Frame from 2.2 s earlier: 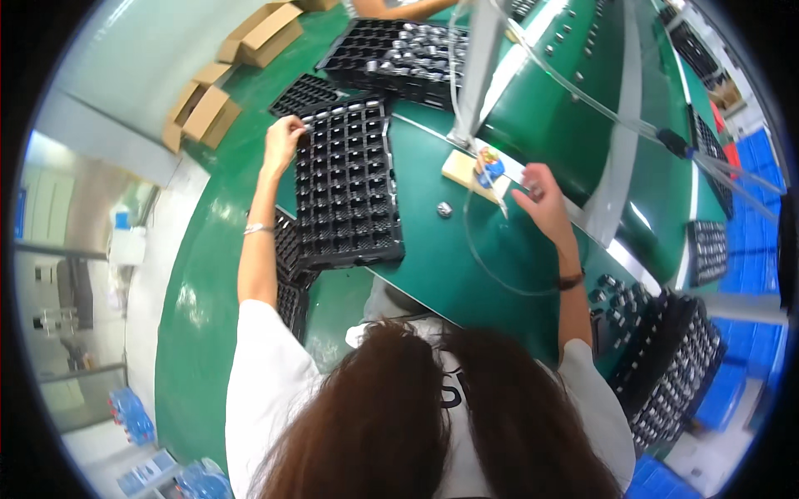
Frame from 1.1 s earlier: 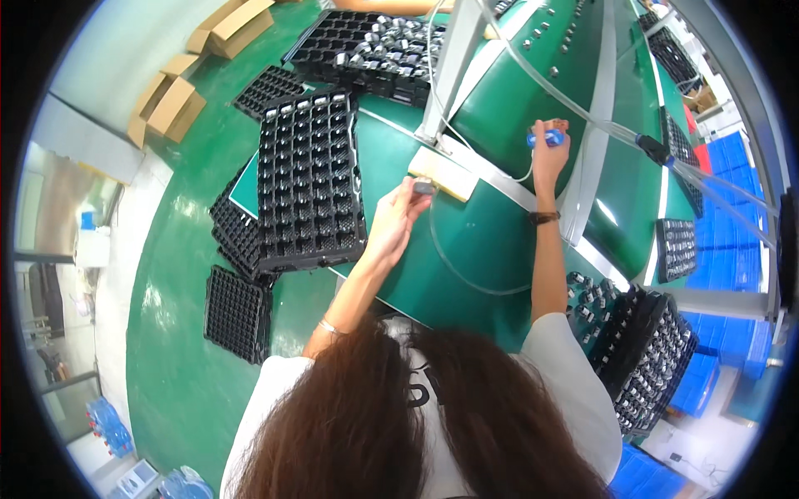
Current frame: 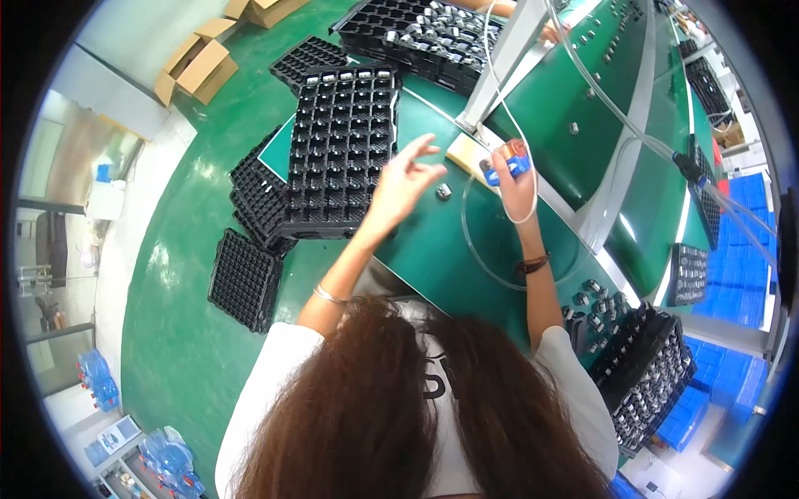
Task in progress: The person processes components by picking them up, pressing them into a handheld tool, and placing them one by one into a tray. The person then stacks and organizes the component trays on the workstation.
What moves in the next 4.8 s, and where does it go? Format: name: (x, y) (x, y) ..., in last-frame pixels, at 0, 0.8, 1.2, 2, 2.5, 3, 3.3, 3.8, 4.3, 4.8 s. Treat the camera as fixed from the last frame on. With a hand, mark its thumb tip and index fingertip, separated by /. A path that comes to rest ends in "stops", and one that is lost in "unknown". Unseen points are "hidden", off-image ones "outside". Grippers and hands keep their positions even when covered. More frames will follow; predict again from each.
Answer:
blue and orange handheld tester: (508, 163) (495, 154) (494, 155) (494, 155) (442, 152) (467, 154) (469, 175) (482, 193) (488, 183) (496, 154)
small gray component: hidden (370, 72) (381, 96) (418, 195) (403, 198) (418, 175) (441, 180) (453, 191) hidden hidden
left hand: (436, 169)/(428, 138) (376, 73)/(374, 70) (375, 85)/(384, 91) (415, 187)/(426, 187) (394, 193)/(406, 188) (409, 181)/(411, 166) (437, 183)/(438, 166) (449, 196)/(445, 178) (441, 188)/(437, 170) (357, 84)/(354, 73)
right hand: (494, 158)/(494, 156) (500, 194)/(520, 174) (474, 161)/(496, 144) (478, 160)/(494, 153) (429, 163)/(440, 149) (447, 153)/(446, 147) (454, 170)/(450, 162) (468, 190)/(464, 176) (477, 174)/(475, 168) (477, 162)/(495, 148)

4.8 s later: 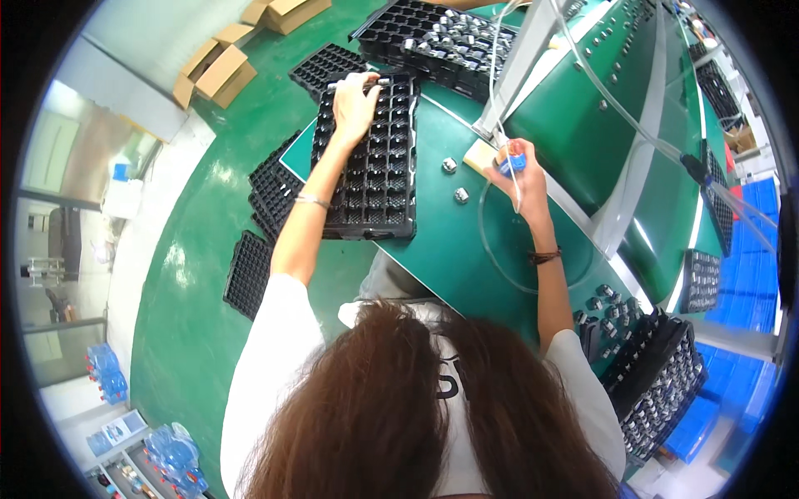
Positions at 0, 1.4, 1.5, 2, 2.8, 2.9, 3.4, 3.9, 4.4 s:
blue and orange handheld tester: (513, 158) (508, 159) (525, 149) (594, 138) (507, 187) (515, 177) (514, 162) stops
small gray component: (371, 82) (390, 80) (403, 110) (456, 170) (482, 185) hidden hidden hidden hidden
left hand: (379, 88)/(376, 77) (368, 71)/(374, 73) (383, 104)/(393, 109) (437, 171)/(453, 169) (479, 190)/(477, 170) (463, 178)/(455, 152) (361, 85)/(358, 81) (364, 82)/(359, 78) (356, 68)/(356, 68)
right hand: (494, 166)/(512, 152) (490, 160)/(508, 147) (514, 146)/(527, 139) (585, 130)/(595, 134) (496, 182)/(492, 170) (501, 170)/(500, 164) (492, 170)/(515, 155) (503, 186)/(526, 166) (496, 166)/(509, 154)

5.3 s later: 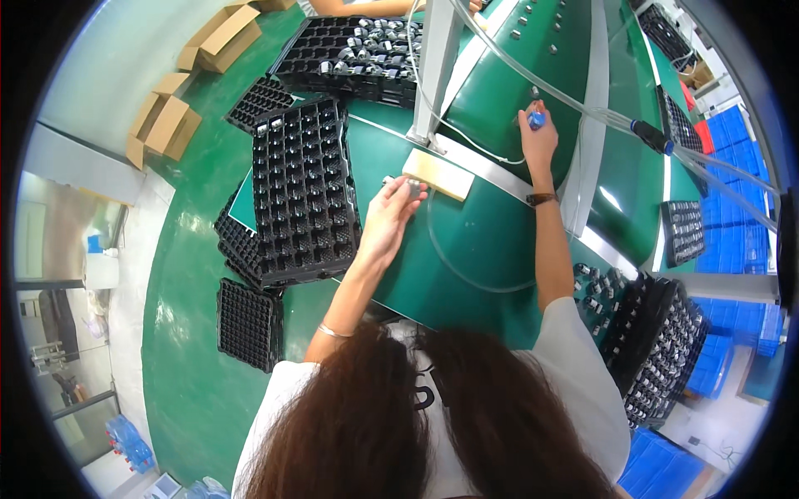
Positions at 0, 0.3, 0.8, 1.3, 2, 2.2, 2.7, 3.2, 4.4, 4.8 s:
blue and orange handheld tester: (536, 119) (485, 159) (459, 189) (459, 160) (452, 160) (465, 149) (529, 119) (531, 117) (418, 160) (425, 186)
small gray component: (534, 94) (519, 112) (519, 112) (519, 112) (519, 112) (519, 112) hidden hidden hidden hidden
small gray component: (413, 188) (433, 186) (434, 194) hidden hidden hidden (530, 97) (532, 95) (382, 161) (382, 161)
small gray component: (276, 124) (276, 124) (276, 124) (275, 126) (285, 106) (307, 141) (403, 194) (413, 202) (375, 195) (398, 198)
left hand: (405, 184)/(414, 176) (426, 186)/(435, 177) (429, 197)/(428, 182) (276, 134)/(272, 123) (277, 107)/(280, 106) (299, 132)/(308, 133) (391, 189)/(401, 179) (401, 196)/(413, 185) (372, 200)/(375, 186) (402, 205)/(397, 188)
right hand: (520, 113)/(535, 109) (478, 148)/(470, 146) (448, 178)/(443, 176) (440, 163)/(450, 159) (437, 178)/(458, 150) (451, 150)/(465, 139) (514, 117)/(527, 115) (515, 116)/(532, 112) (404, 155)/(398, 152) (417, 177)/(407, 175)

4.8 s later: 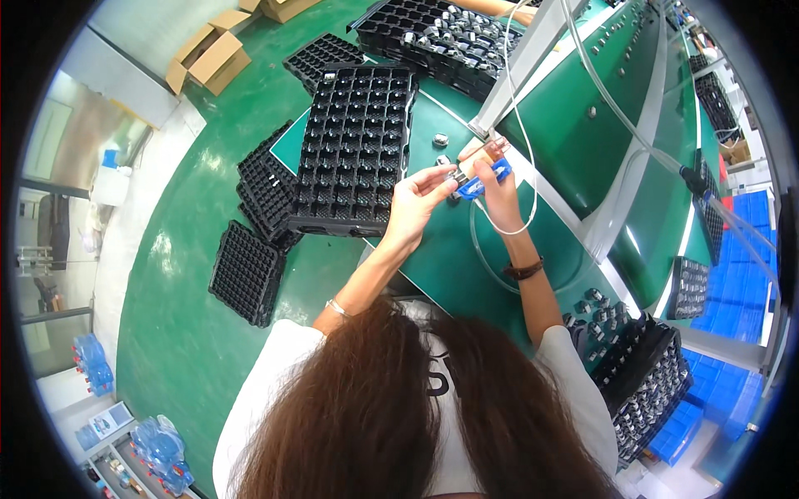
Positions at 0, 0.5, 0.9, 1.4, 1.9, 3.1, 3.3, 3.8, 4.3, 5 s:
blue and orange handheld tester: (483, 172) (519, 159) (513, 160) (507, 160) (589, 148) (512, 196) (510, 199) (519, 162) (511, 164) (523, 168)
nearly empty black plastic tray: (356, 147) (356, 147) (356, 147) (356, 147) (356, 147) (356, 147) (356, 147) (356, 147) (359, 150) (225, 234)
small gray component: (457, 176) hidden hidden hidden hidden (589, 136) (589, 136) (589, 136) (589, 136) hidden
small gray component: (330, 76) (330, 76) (323, 74) (329, 74) (336, 86) (484, 193) (483, 196) hidden hidden hidden
left hand: (457, 183)/(455, 167) (415, 141)/(414, 127) (326, 78)/(326, 68) (331, 78)/(330, 72) (333, 78)/(334, 80) (482, 204)/(486, 179) (482, 206)/(487, 180) (356, 157)/(342, 138) (295, 182)/(290, 176) (249, 271)/(239, 272)
right hand: (479, 162)/(469, 157) (503, 155)/(507, 153) (494, 158)/(505, 157) (490, 159)/(508, 154) (576, 137)/(585, 139) (511, 186)/(500, 179) (504, 190)/(496, 184) (506, 158)/(513, 156) (495, 171)/(514, 158) (525, 190)/(543, 165)

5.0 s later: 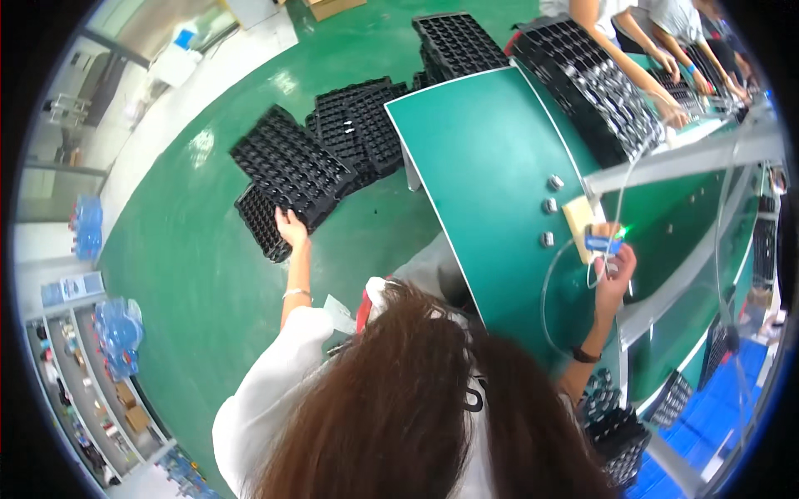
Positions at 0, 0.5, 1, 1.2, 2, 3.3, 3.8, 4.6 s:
blue and orange handheld tester: (603, 240) (606, 254) (660, 238) (669, 239) (592, 296) (578, 294) stops
nearly empty black plastic tray: (292, 166) (364, 123) (358, 138) stops
small gray component: hidden hidden hidden (674, 220) (673, 237) hidden hidden hidden
left hand: (292, 207)/(281, 204) (343, 163)/(333, 160) (322, 154)/(310, 154) (321, 126)/(311, 114) (537, 249)/(566, 211) (524, 393)/(544, 409) (542, 415)/(581, 429) (531, 346)/(567, 354)
right hand: (598, 260)/(622, 246) (585, 252)/(609, 244) (654, 234)/(662, 239) (661, 227)/(670, 234) (587, 282)/(585, 279) (515, 383)/(540, 376) outside outside

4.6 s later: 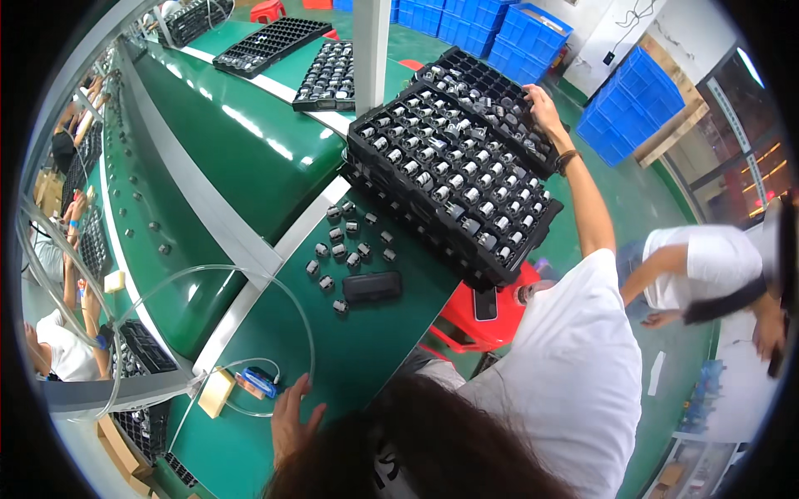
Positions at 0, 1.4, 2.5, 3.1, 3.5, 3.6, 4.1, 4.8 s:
stack of black trays filled with components: (452, 178) (463, 177) (469, 172) (454, 188) (350, 309) (327, 352) (249, 461) (221, 468)
left hand: (319, 411)/(302, 377) (432, 191)/(431, 192) (440, 175)/(416, 198) (444, 223)/(377, 219) (372, 386)/(318, 378) (348, 423)/(311, 408) (257, 497)/(251, 483) (220, 493)/(226, 483)
right hand: (523, 92)/(520, 90) (556, 146)/(563, 155) (527, 171)/(511, 178) (529, 204)/(506, 185) (479, 232)/(445, 228) (421, 255)/(391, 261) (251, 409)/(236, 387) (241, 441)/(225, 421)

